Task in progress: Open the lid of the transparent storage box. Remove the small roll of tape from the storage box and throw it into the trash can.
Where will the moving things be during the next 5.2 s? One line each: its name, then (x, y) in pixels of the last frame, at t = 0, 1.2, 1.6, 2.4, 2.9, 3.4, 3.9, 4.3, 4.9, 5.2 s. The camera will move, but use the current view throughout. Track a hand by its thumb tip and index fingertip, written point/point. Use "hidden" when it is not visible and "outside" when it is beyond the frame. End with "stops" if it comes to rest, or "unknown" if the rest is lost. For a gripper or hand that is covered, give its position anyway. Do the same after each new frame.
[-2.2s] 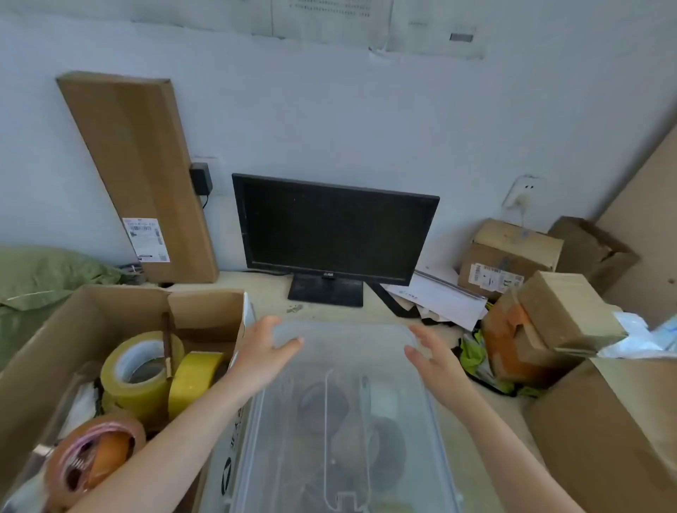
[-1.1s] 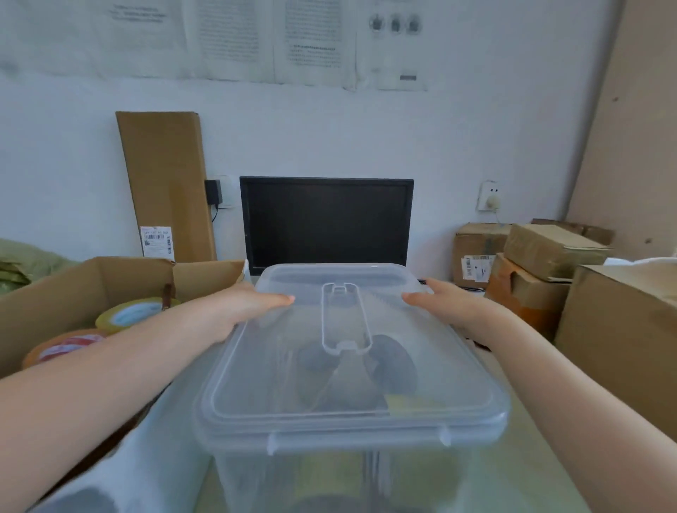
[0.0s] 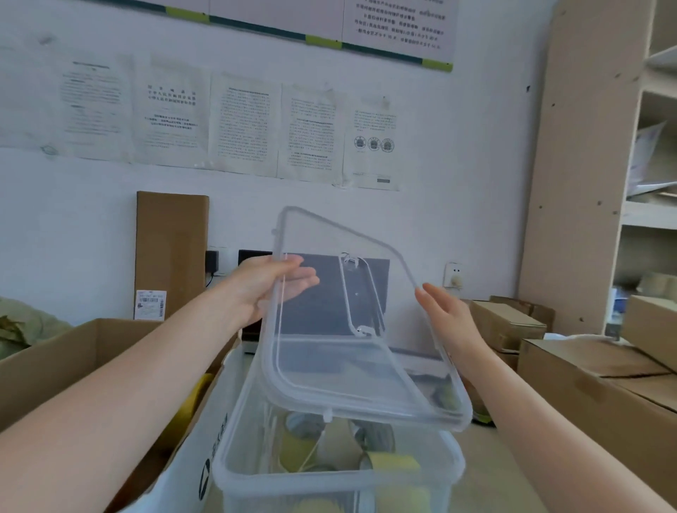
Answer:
transparent plastic lid: (354, 323) (502, 384) (496, 430) outside outside stops
wide beige tape roll: (354, 439) (354, 439) (354, 439) (354, 439) (354, 439) (354, 439) (360, 438) (360, 405) (362, 395) (368, 380)
small white tape roll: hidden hidden hidden hidden hidden hidden hidden (339, 454) (327, 427) (321, 397)
left hand: (300, 264)/(302, 265) (449, 276)/(500, 301) (472, 368)/(448, 357) (459, 381)/(445, 387) (428, 367)/(414, 353) (300, 398)/(293, 388) (324, 423)/(324, 409) (323, 435)/(319, 428) (337, 413)/(344, 412) (335, 388)/(344, 389)
right hand: (414, 289)/(421, 280) (470, 327)/(453, 320) (506, 348)/(494, 336) (560, 502)/(569, 503) (458, 384)/(451, 374) (333, 381)/(325, 366) (360, 413)/(356, 403) (360, 371)/(363, 367) (366, 364)/(365, 365) (372, 356)/(374, 362)

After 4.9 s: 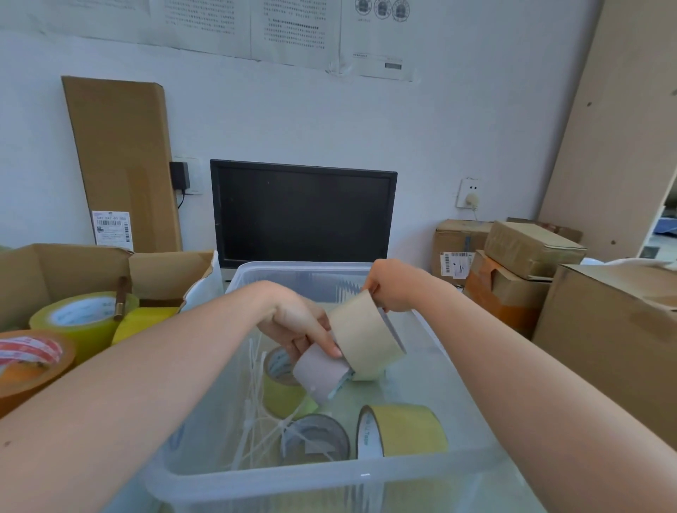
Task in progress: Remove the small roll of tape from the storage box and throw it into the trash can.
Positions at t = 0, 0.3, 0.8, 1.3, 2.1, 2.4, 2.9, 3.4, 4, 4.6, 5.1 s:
wide beige tape roll: (365, 334) (374, 319) (445, 283) outside outside hidden hidden hidden hidden hidden hidden
small white tape roll: (322, 372) (313, 342) (375, 335) hidden outside outside outside outside hidden hidden hidden
left hand: (335, 355)/(344, 352) (331, 330)/(344, 328) (429, 260)/(409, 287) outside outside outside outside outside outside (583, 450)/(602, 503) (338, 322)/(338, 325)
right hand: (370, 297)/(369, 298) (378, 288)/(380, 294) (456, 252)/(457, 271) outside outside unknown

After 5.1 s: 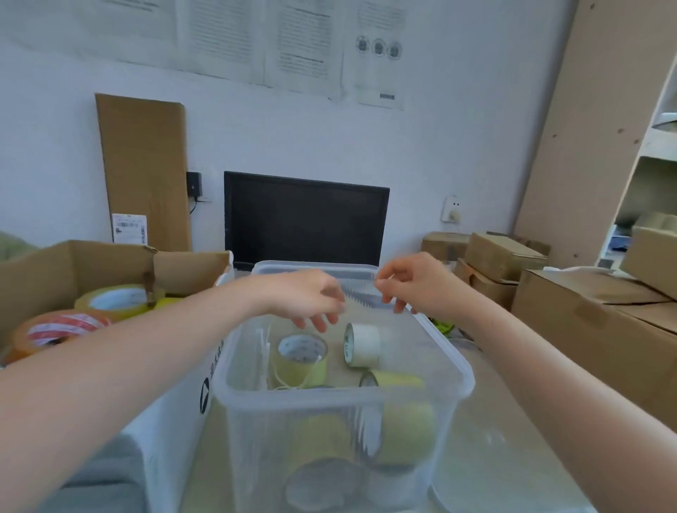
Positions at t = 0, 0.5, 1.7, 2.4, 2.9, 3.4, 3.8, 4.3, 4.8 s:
pale yellow tape roll: (300, 361) (300, 361) (294, 351) (310, 298) (345, 233) (491, 273) outside outside outside
small glossy whitish tape roll: (362, 345) (362, 345) (353, 361) (352, 288) (395, 234) (559, 271) outside outside outside
left hand: (347, 303)/(346, 308) (332, 331)/(330, 334) (319, 336)/(306, 331) (327, 274)/(312, 273) (360, 202)/(342, 189) (495, 240)/(493, 237) outside outside outside
right hand: (374, 279)/(372, 286) (358, 316)/(351, 318) (359, 362)/(352, 350) (344, 280)/(349, 292) (412, 209)/(398, 221) (586, 230)/(555, 242) outside outside outside

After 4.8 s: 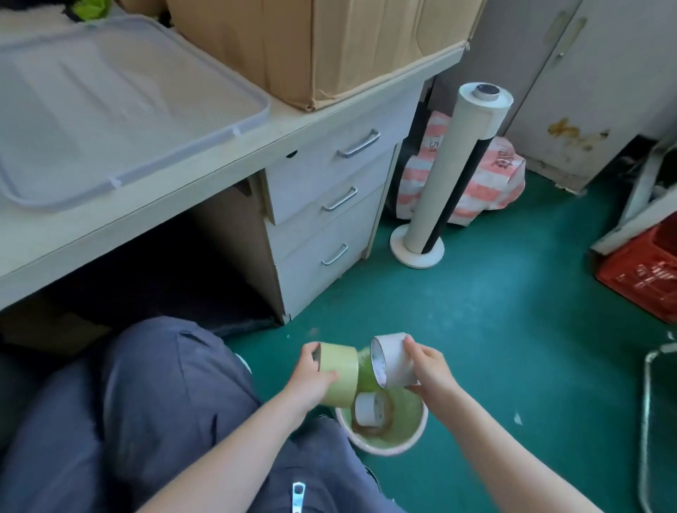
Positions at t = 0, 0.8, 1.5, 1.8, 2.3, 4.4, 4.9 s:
pale yellow tape roll: (336, 374) (372, 399) (365, 385) stops
left hand: (332, 376)/(320, 345) (362, 390)/(371, 373) (336, 350)/(344, 356) (277, 282)/(291, 289) unknown
right hand: (404, 340)/(399, 358) (398, 384)/(385, 384) (385, 339)/(374, 335) (338, 262)/(320, 264) outside outside outside

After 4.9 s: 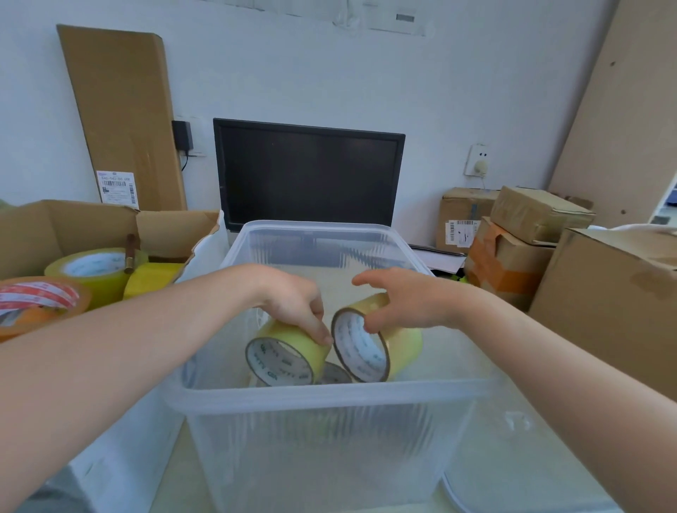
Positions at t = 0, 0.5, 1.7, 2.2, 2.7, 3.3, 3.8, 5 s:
thick yellow tape roll: (376, 338) (394, 250) outside outside outside outside outside outside
thin yellow tape roll: (287, 352) (321, 266) outside outside outside outside outside outside
left hand: (333, 337)/(309, 334) (325, 217)/(317, 240) unknown
right hand: (359, 321)/(347, 274) (393, 236)/(425, 194) outside outside outside outside outside outside

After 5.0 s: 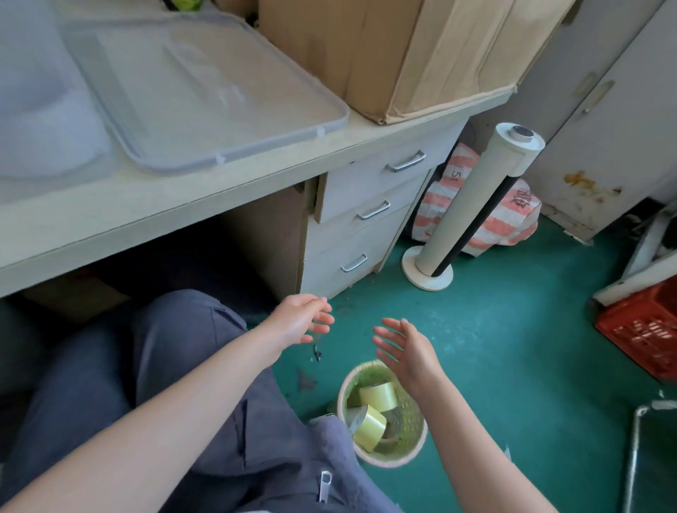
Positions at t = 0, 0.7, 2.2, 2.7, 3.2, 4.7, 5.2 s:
translucent white tape roll: (42, 137) (42, 137) (57, 120) outside outside outside outside
right hand: (399, 319)/(379, 318) outside (21, 98)/(56, 91) outside outside outside outside

